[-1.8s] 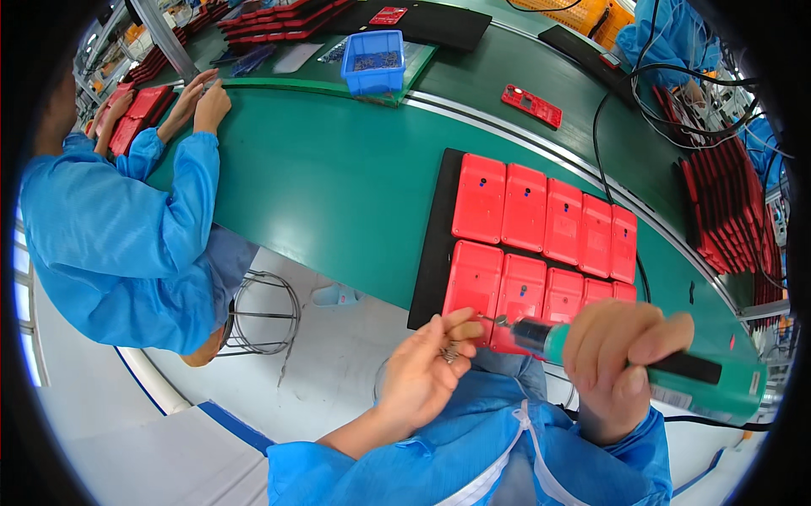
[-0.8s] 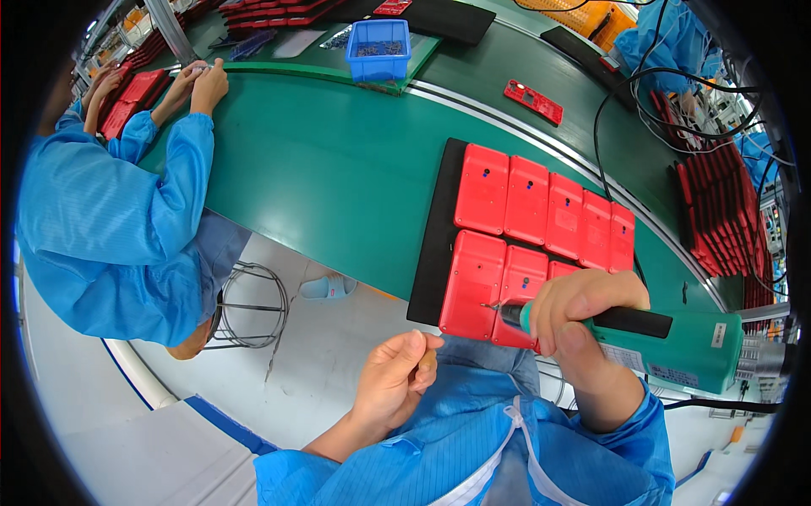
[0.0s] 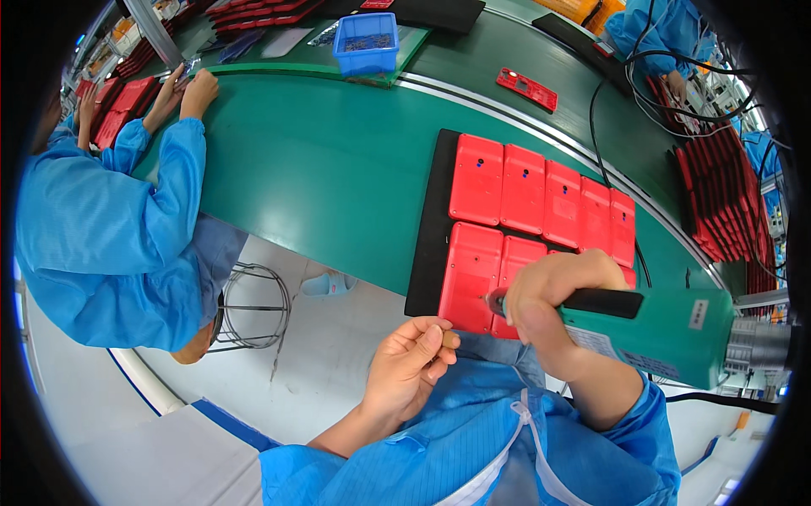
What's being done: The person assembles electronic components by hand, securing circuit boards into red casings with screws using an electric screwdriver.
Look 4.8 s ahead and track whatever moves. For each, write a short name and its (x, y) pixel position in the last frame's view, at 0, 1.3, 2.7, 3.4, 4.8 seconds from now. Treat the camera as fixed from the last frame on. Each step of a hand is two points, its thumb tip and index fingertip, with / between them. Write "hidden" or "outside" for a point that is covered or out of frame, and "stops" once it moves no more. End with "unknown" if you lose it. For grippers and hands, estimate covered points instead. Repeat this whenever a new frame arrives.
green electric screwdriver: (627, 326) (695, 395) (678, 345) (663, 333) (702, 421)
left hand: (429, 321)/(446, 329) (488, 345)/(494, 366) (489, 353)/(507, 351) (492, 349)/(513, 348) (525, 337)/(541, 357)
right hand: (517, 305)/(549, 294) (654, 423)/(678, 390) (614, 333)/(641, 313) (595, 310)/(614, 313) (669, 432)/(697, 410)

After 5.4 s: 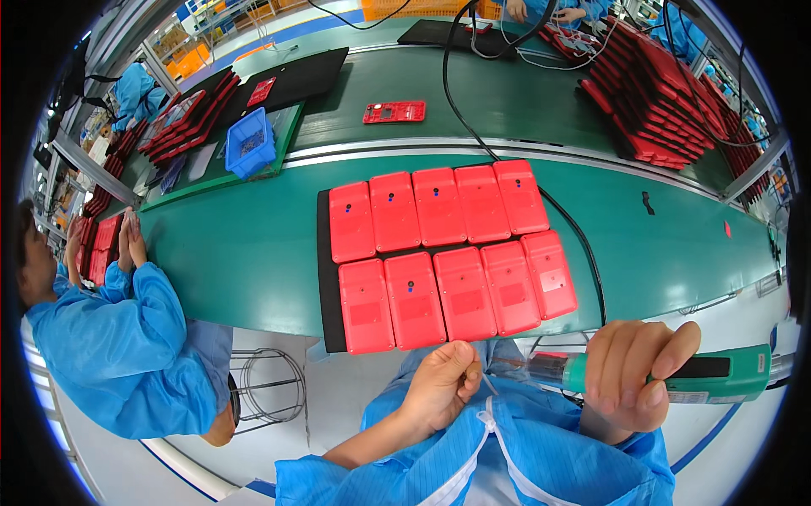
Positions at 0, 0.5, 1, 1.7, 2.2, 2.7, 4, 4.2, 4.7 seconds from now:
green electric screwdriver: (659, 377) (662, 362) (653, 370) (643, 368) (638, 365) (625, 322) (570, 279) (569, 268) (611, 323)
left hand: (463, 341)/(476, 355) (501, 373)/(485, 376) (504, 393)/(479, 387) (502, 390)/(479, 384) (503, 393)/(492, 384) (442, 349)/(462, 350) (462, 367)/(471, 378) (470, 361)/(479, 370) (488, 375)/(483, 376)
right hand: (653, 394)/(666, 361) (670, 367)/(673, 342) (630, 391)/(642, 355) (629, 389)/(635, 355) (601, 401)/(614, 361) (585, 323)/(602, 296) (510, 286)/(525, 284) (493, 272)/(512, 269) (571, 334)/(589, 300)

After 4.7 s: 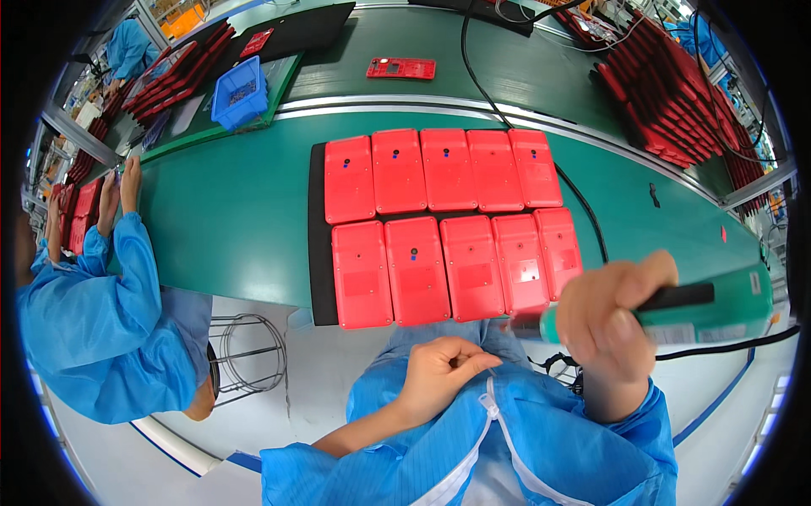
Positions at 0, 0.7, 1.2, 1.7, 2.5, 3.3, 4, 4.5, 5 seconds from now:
green electric screwdriver: (653, 316) (655, 373) (687, 303) (677, 282) (665, 261) (680, 355) (671, 350) (706, 277) (695, 267)
left hand: (491, 358)/(485, 357) (490, 373)/(483, 366) (470, 335)/(478, 347) (471, 341)/(485, 340) (488, 339)/(501, 355) (519, 373)/(500, 369) (524, 378)/(511, 371) (458, 330)/(470, 339) (458, 334)/(469, 336)
right hand: (611, 325)/(630, 288) (596, 406)/(623, 369) (668, 292)/(676, 275) (624, 268)/(642, 254) (605, 247)/(613, 259) (653, 375)/(669, 341) (631, 387)/(648, 350) (679, 257)/(686, 250) (657, 249)/(668, 244)

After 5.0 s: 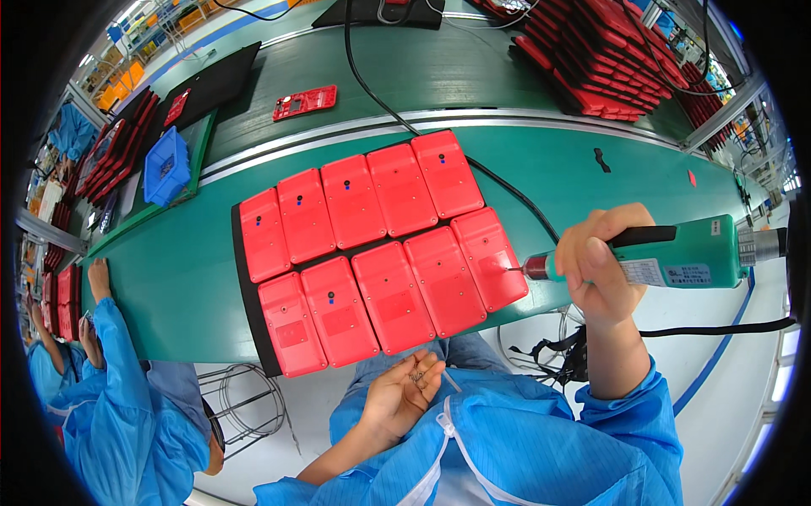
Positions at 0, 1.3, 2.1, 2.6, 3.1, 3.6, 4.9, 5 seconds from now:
green electric screwdriver: (644, 256) (245, 297) (282, 370) (612, 222) (596, 195) (623, 196) stops
handful of small screws: (417, 377) hidden (308, 397) hidden hidden hidden hidden (333, 190)
left hand: (410, 356)/(424, 355) (374, 367)/(385, 363) (291, 379)/(310, 374) (352, 359)/(366, 368) (350, 369)/(349, 388) (328, 366)/(341, 353) (285, 181)/(292, 169) (314, 164)/(309, 151)
right hand: (590, 242)/(604, 232) (231, 272)/(247, 242) (286, 354)/(288, 327) (593, 194)/(573, 195) (589, 190)/(596, 189) (485, 207)/(482, 182) (327, 174)/(311, 185) (356, 157)/(337, 166)

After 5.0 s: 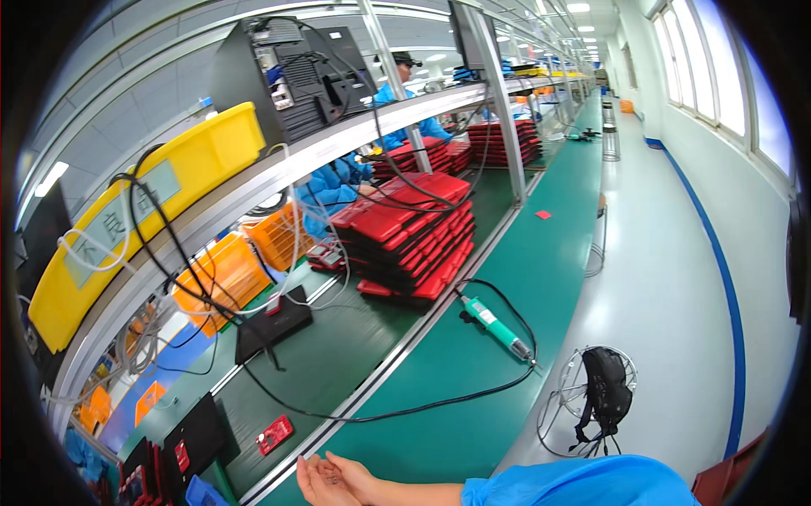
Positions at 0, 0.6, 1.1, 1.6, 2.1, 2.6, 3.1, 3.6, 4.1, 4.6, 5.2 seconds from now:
left hand: (307, 473)/(300, 466) (332, 460)/(306, 447) (352, 453)/(321, 439) (330, 463)/(333, 444) (299, 472)/(306, 456) (325, 473)/(333, 458) (294, 481)/(294, 466) (324, 485)/(337, 465) (321, 482)/(330, 462) (328, 479)/(339, 459) (354, 479)/(363, 460)
right hand: (328, 453)/(322, 464) (329, 452)/(314, 455) (335, 464)/(320, 460) (321, 458)/(309, 438) (296, 502)/(267, 486) (303, 493)/(289, 498) outside outside outside outside outside

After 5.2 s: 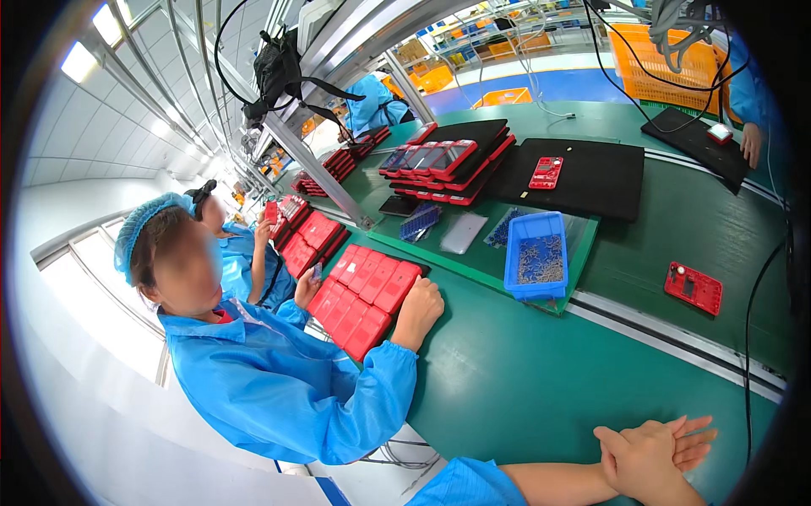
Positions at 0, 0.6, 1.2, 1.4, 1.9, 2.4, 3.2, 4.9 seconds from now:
left hand: (677, 434)/(700, 432) (710, 441)/(720, 434) (691, 410)/(711, 404) (692, 411)/(712, 406) (696, 411)/(714, 406) (696, 410)/(715, 407) (681, 416)/(699, 414) (696, 408)/(715, 404)
right hand: (610, 446)/(606, 437) (614, 462)/(609, 438) (603, 462)/(597, 442) (606, 459)/(601, 439) (607, 460)/(607, 442) (605, 461)/(605, 445) (597, 464)/(604, 459) (609, 457)/(607, 441)

